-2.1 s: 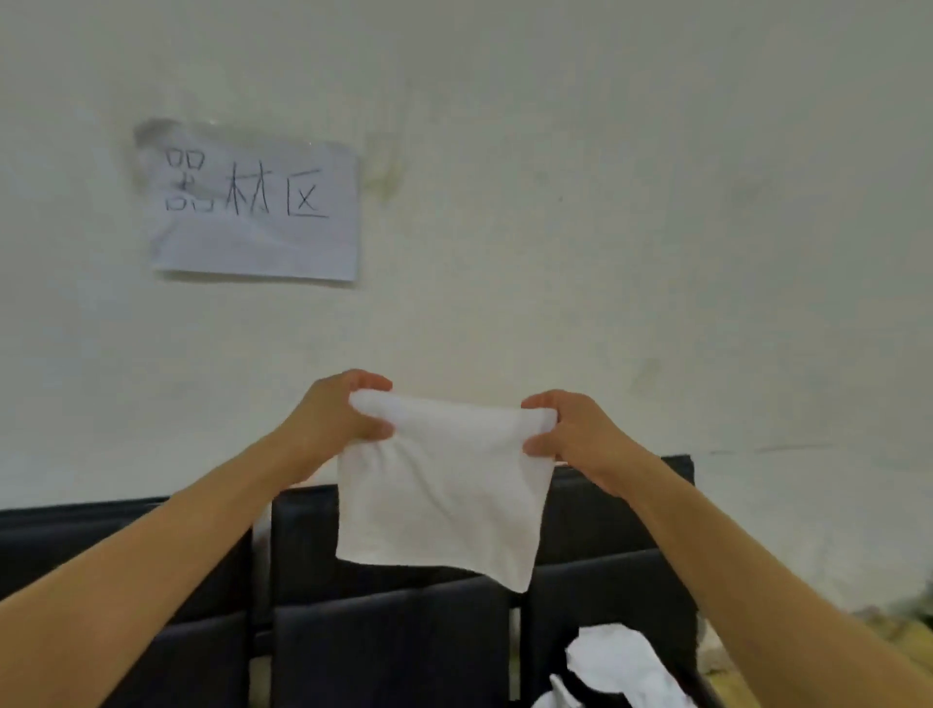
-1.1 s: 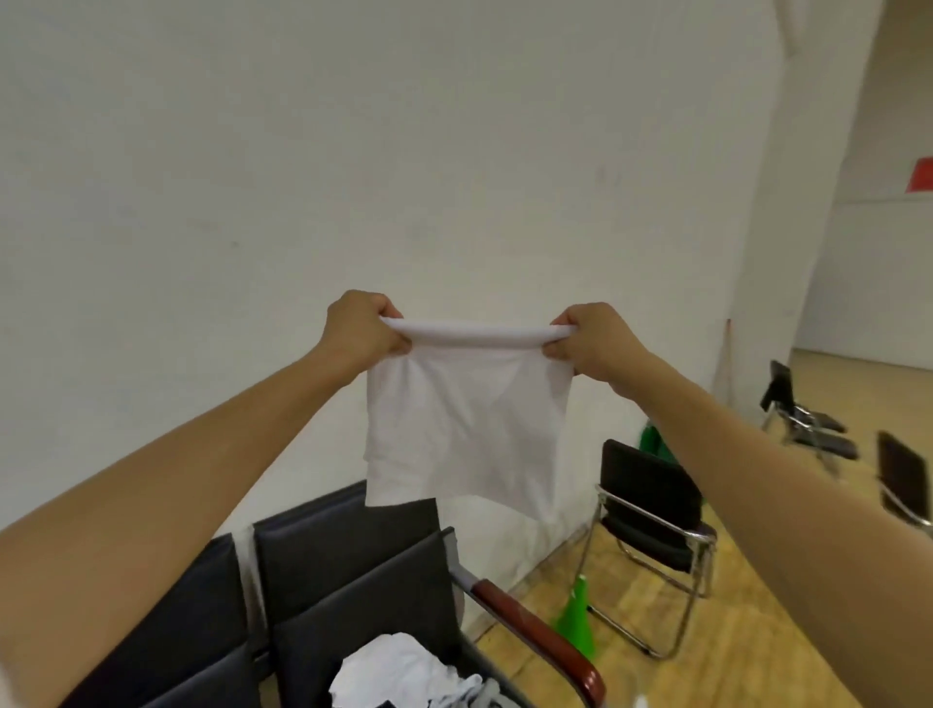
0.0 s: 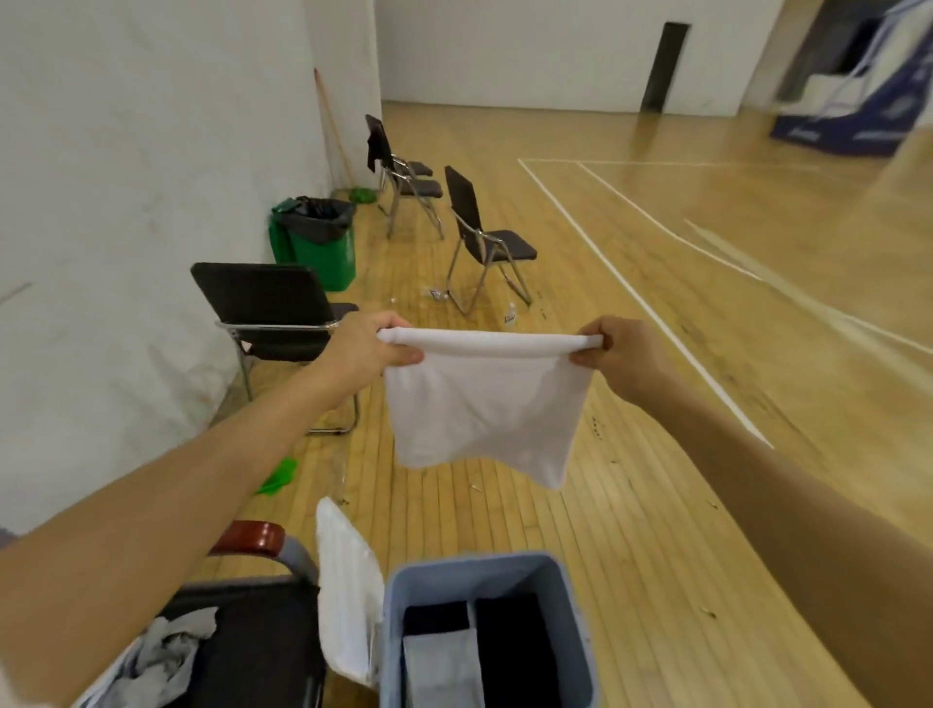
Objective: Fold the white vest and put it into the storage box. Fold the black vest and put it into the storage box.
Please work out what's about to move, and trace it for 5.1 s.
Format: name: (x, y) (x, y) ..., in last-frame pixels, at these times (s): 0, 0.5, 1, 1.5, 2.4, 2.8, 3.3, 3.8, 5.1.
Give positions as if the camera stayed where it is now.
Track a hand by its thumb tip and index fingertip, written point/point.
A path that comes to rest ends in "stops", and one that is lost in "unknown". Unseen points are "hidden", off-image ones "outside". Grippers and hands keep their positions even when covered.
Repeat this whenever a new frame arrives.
white vest: (485, 399) (550, 473) (529, 596) (533, 695) (514, 648) (516, 669) (471, 593) hidden hidden
left hand: (424, 359)/(420, 341) (492, 476)/(492, 468) (490, 607)/(492, 602) outside (492, 634)/(489, 614) (501, 695)/(497, 638) (423, 570)/(397, 548) outside outside
right hand: (574, 354)/(573, 349) (589, 469)/(587, 469) (565, 594)/(561, 593) (577, 700)/(566, 699) (539, 636)/(532, 613) outside/(525, 644) (436, 567)/(438, 528) (166, 694)/(162, 631) outside

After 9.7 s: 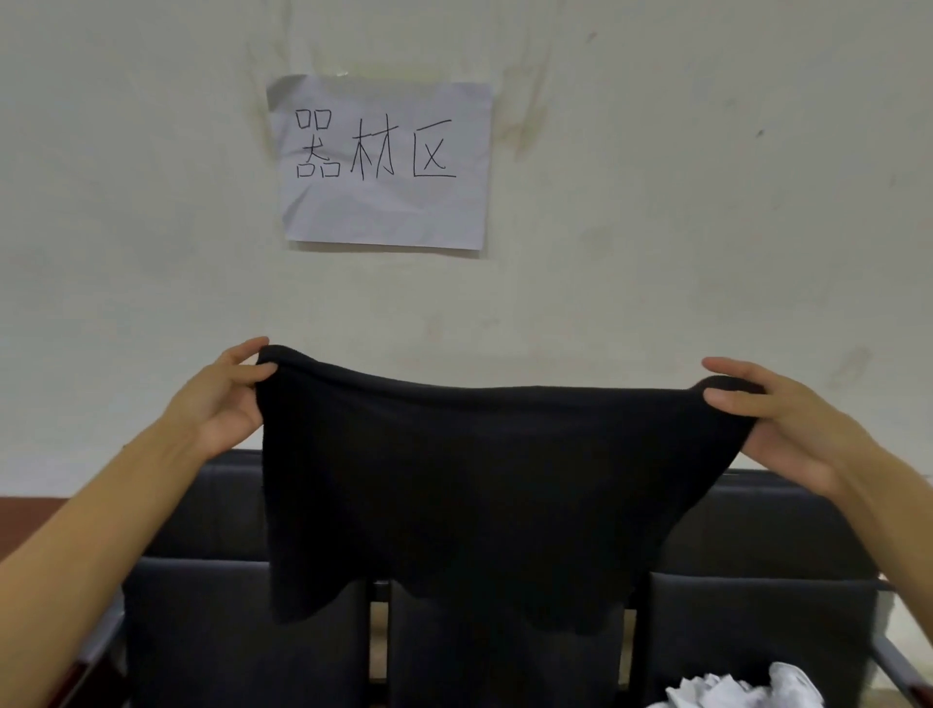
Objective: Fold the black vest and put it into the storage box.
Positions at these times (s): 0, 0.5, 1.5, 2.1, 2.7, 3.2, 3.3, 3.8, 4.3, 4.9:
black vest: (488, 496) (489, 515) (503, 542) (491, 505) (496, 519) (501, 555) (502, 556) (498, 629) (519, 646) outside
left hand: (276, 369)/(279, 339) (288, 362)/(290, 343) (289, 409)/(303, 381) (267, 375)/(275, 368) (278, 384)/(291, 383) (261, 386)/(281, 390) (255, 377)/(278, 383) (313, 497)/(330, 493) (392, 564)/(399, 559) outside
right hand: (725, 408)/(689, 364) (715, 376)/(717, 367) (720, 402)/(698, 394) (711, 453)/(709, 451) (732, 421)/(722, 430) (760, 434)/(759, 450) (764, 437)/(763, 454) (699, 542)/(690, 550) (662, 600)/(654, 591) outside

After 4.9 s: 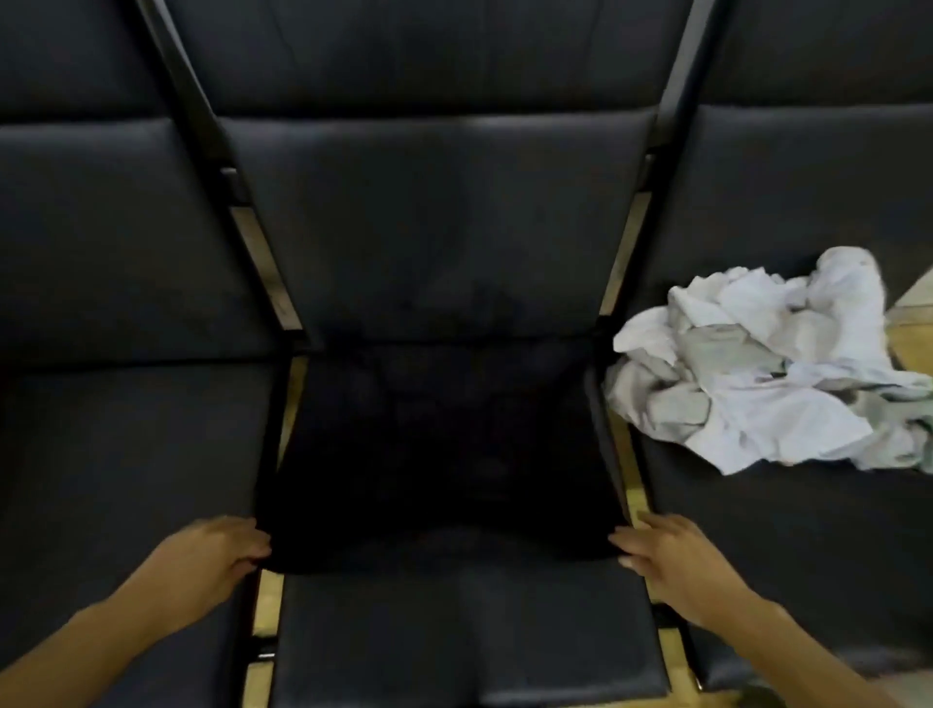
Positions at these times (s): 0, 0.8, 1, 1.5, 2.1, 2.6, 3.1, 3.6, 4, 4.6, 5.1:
black vest: (449, 460) (448, 523) (448, 491) (440, 461) (437, 449) (445, 448) (411, 489) (405, 503) (399, 511) (388, 431) hidden
left hand: (216, 630)/(256, 583) (272, 610)/(287, 607) (265, 525)/(275, 523) (291, 423)/(295, 422) (310, 398)/(301, 388) (442, 501)/(440, 469) (361, 458)/(334, 421) (385, 487)/(376, 473) (368, 488)/(368, 485) (311, 401)/(314, 398) unknown
right hand: (618, 550)/(598, 527) (613, 594)/(611, 603) (625, 522)/(639, 536) (587, 412)/(598, 418) (576, 383)/(590, 382) (448, 397)/(450, 377) (454, 509)/(468, 512) (451, 486)/(461, 493) (433, 496)/(453, 479) (476, 387)/(458, 382) unknown

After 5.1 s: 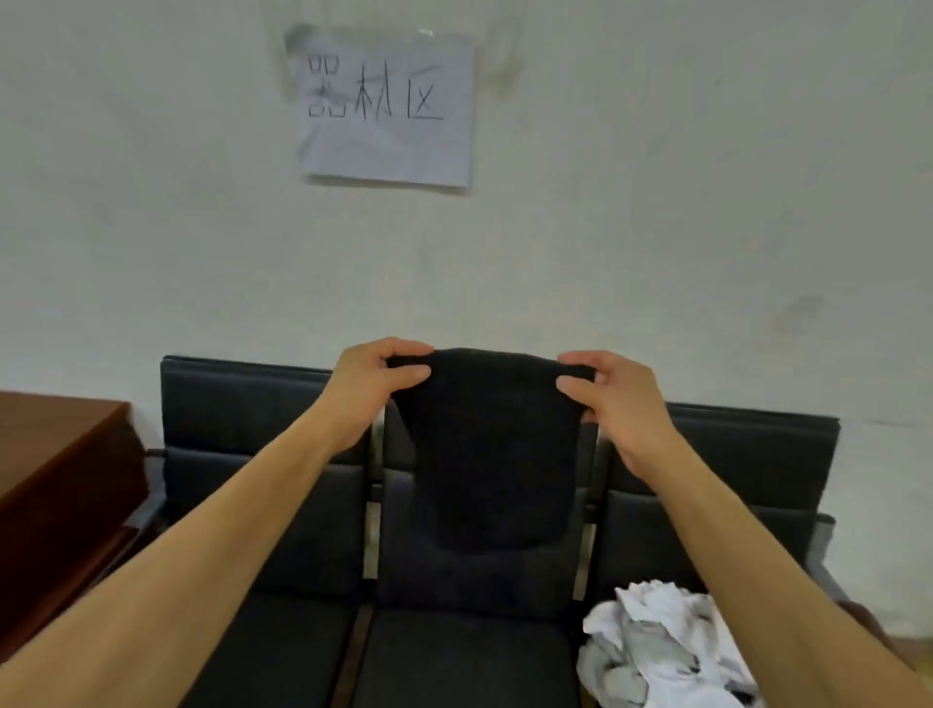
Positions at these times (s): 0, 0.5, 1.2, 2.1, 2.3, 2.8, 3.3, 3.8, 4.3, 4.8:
black vest: (493, 445) (535, 362) (778, 334) hidden hidden hidden outside outside outside outside
left hand: (427, 376)/(439, 354) (508, 206)/(522, 208) (705, 223)/(720, 182) outside outside outside outside outside outside outside
right hand: (555, 379)/(552, 357) (650, 255)/(642, 260) (925, 278)/outside unknown

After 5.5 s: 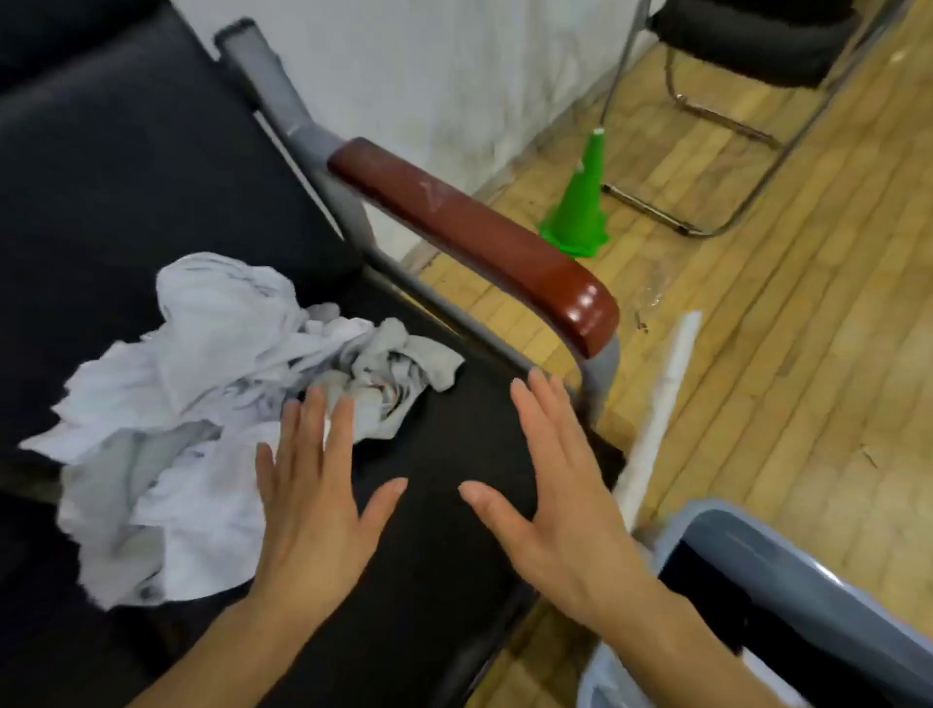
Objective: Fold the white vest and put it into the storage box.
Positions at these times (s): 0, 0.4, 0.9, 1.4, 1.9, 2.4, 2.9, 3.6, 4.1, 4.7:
white vest: (211, 511) (212, 509) outside hidden hidden hidden hidden hidden hidden hidden
left hand: (406, 468)/(342, 392) (189, 563)/(180, 544) outside unknown
right hand: (455, 481)/(513, 372) (211, 501)/(226, 443) (70, 488)/(81, 491) unknown

